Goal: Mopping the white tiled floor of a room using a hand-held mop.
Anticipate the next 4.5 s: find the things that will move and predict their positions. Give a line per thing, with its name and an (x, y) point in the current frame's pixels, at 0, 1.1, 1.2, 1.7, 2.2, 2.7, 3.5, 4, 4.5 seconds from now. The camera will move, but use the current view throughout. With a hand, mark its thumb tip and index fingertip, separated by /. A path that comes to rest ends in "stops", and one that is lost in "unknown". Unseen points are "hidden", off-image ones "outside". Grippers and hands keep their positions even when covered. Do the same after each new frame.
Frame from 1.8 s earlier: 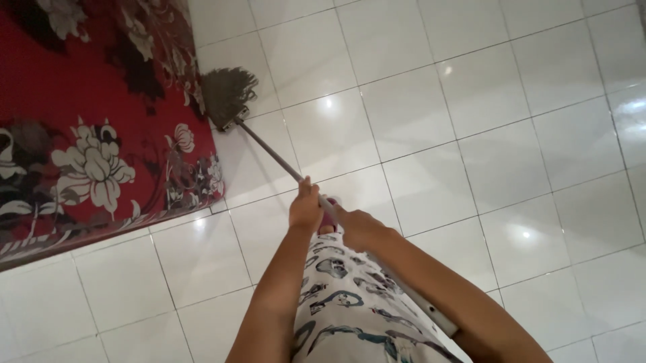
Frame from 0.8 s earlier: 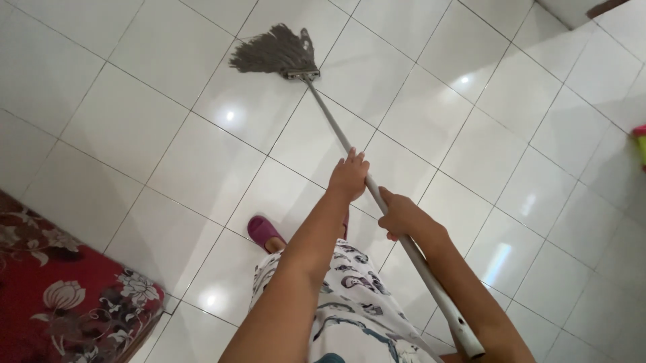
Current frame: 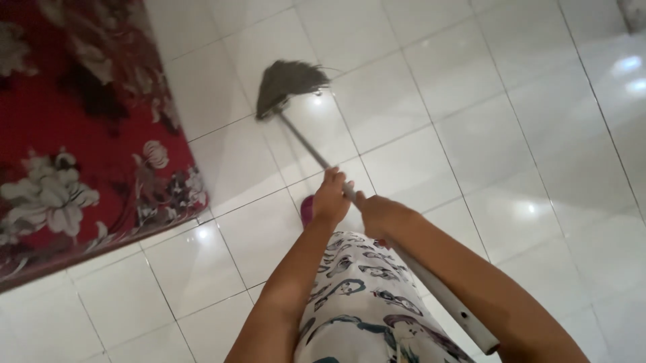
grey string mop with long handle: (315, 154) (439, 168) (463, 172) (494, 158) (501, 103) (528, 159) (520, 94) (528, 140) (539, 124)
left hand: (351, 185)/(344, 178) (446, 217)/(443, 194) (461, 214)/(460, 197) (468, 195)/(472, 183) (453, 175)/(470, 146) (510, 226)/(480, 219) (496, 162)/(483, 159) (499, 203)/(477, 198) (498, 175)/(482, 170)
right hand: (376, 230)/(363, 193) (455, 254)/(451, 248) (494, 249)/(478, 237) (502, 269)/(515, 290) (482, 157)/(490, 179) (513, 265)/(539, 293) (519, 188)/(528, 213) (498, 237)/(508, 257) (504, 209)/(514, 234)

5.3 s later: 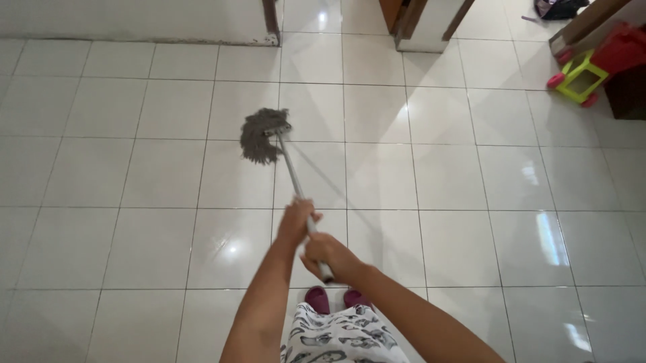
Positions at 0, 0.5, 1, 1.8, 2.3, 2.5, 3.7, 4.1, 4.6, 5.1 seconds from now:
grey string mop with long handle: (294, 178) (313, 206) (304, 190) (328, 203) (308, 174) (292, 143) (315, 150) (325, 179) (361, 211) (359, 152)
left hand: (318, 215)/(310, 217) (355, 256)/(334, 255) (334, 226)/(325, 231) (369, 255)/(353, 256) (335, 219)/(324, 208) (309, 210)/(294, 180) (330, 200)/(323, 178) (342, 237)/(329, 201) (383, 257)/(372, 254) (358, 208)/(364, 188)
right hand: (304, 256)/(321, 265) (338, 318)/(358, 328) (315, 274)/(329, 281) (338, 293)/(356, 311) (311, 247)/(324, 258) (297, 197)/(308, 200) (308, 213)/(319, 223) (319, 265)/(328, 278) (356, 324)/(382, 340) (345, 214)/(356, 225)

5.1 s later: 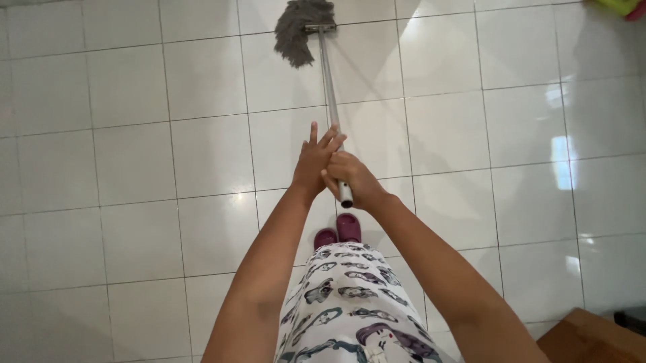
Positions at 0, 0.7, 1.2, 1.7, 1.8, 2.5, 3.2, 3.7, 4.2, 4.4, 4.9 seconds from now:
grey string mop with long handle: (331, 97) (369, 172) (360, 77) (403, 175) (405, 176) (402, 72) (413, 173) (437, 74) (448, 131) (443, 169) (434, 107)
left hand: (339, 161)/(343, 137) (406, 232)/(382, 237) (342, 161)/(341, 126) (420, 240)/(417, 220) (421, 237)/(410, 226) (362, 181)/(361, 142) (398, 222)/(405, 217) (382, 174)/(391, 136) (399, 200)/(412, 163) (442, 241)/(453, 216) (415, 170)/(424, 154)
right hand: (324, 173)/(337, 183) (368, 285)/(381, 303) (342, 140)/(349, 150) (422, 309)/(440, 330) (420, 307)/(441, 330) (370, 124)/(380, 135) (404, 293)/(423, 312) (401, 140)/(410, 152) (438, 217)/(446, 231) (456, 283)/(468, 302) (408, 189)/(418, 201)

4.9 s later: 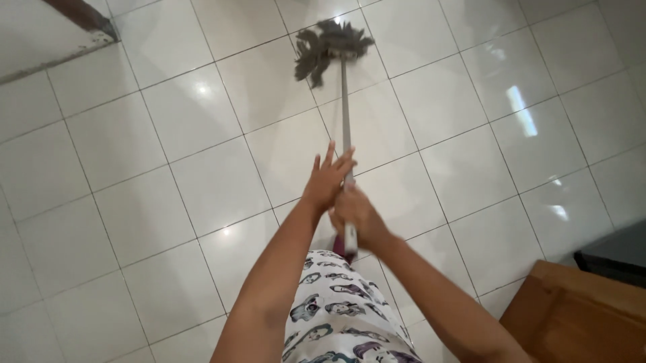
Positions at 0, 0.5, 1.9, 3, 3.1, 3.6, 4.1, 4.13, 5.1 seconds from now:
grey string mop with long handle: (345, 123) (353, 156) (119, 311) (116, 291) (106, 295) outside (99, 337) (90, 338) outside
left hand: (349, 182)/(354, 165) (383, 202)/(368, 203) (194, 279)/(197, 299) (186, 261)/(183, 267) (184, 270)/(166, 265) (201, 326)/(200, 337) (188, 313)/(157, 307) (187, 317)/(153, 311) (204, 331)/(183, 323)
right hand: (332, 212)/(343, 222) (358, 278)/(384, 290) outside (179, 329)/(183, 328) (166, 335)/(173, 333) outside (185, 330)/(188, 329) (174, 329)/(176, 328) outside

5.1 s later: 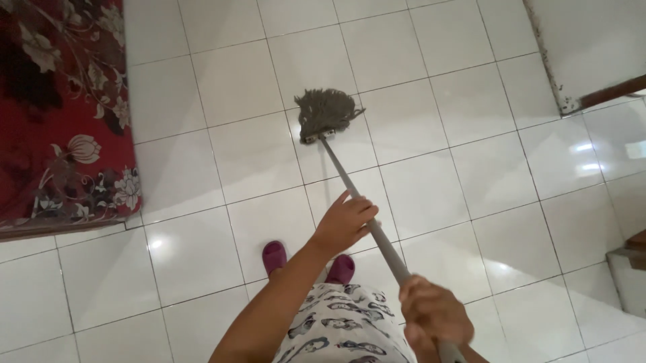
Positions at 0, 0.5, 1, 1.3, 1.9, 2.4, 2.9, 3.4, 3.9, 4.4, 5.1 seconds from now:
grey string mop with long handle: (347, 183) (338, 109) (339, 166) (327, 187) (304, 84) (343, 186) (315, 144) (271, 70) (280, 154) (238, 108) (215, 169)
left hand: (370, 230)/(375, 210) (326, 194)/(325, 162) (356, 227)/(349, 180) (382, 243)/(360, 236) (293, 211)/(285, 181) (339, 222)/(329, 179) (349, 179)/(341, 173) (289, 201)/(275, 171) (346, 189)/(326, 196) (263, 153)/(252, 119) (283, 223)/(261, 187)
right hand: (404, 323)/(425, 336) (352, 169)/(351, 174) (358, 275)/(380, 283) (390, 336)/(408, 338) (319, 137)/(323, 141) (406, 300)/(419, 311) (358, 238)/(368, 245) (282, 127)/(290, 133) (353, 280)/(378, 276) (267, 174)/(272, 177) (229, 273)/(252, 274)

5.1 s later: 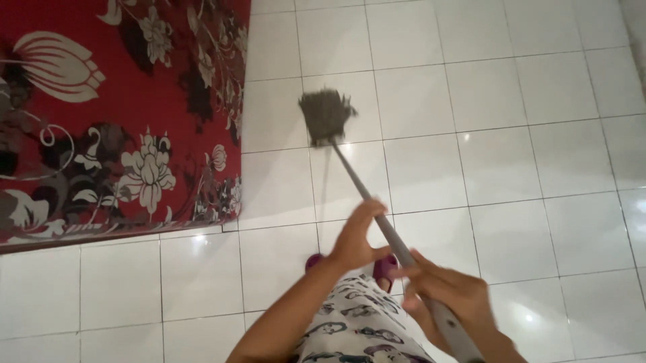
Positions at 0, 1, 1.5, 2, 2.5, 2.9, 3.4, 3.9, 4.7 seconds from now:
grey string mop with long handle: (361, 188) (343, 96) (346, 169) (321, 93) (331, 97) (358, 116) (377, 77) (355, 131) (347, 37)
left hand: (397, 248)/(384, 210) (331, 195)/(325, 160) (383, 207)/(373, 203) (327, 150)/(332, 122) (342, 159)/(339, 131) (364, 162)/(358, 161) (357, 157)/(356, 118) (389, 176)/(372, 187) (333, 141)/(319, 104)
right hand: (396, 293)/(409, 298) (336, 166)/(344, 165) (416, 310)/(439, 304) (330, 167)/(336, 170) (316, 183)/(334, 191) (339, 186)/(357, 194) (355, 138)/(359, 138) (391, 221)/(412, 229) (340, 96)/(346, 97)

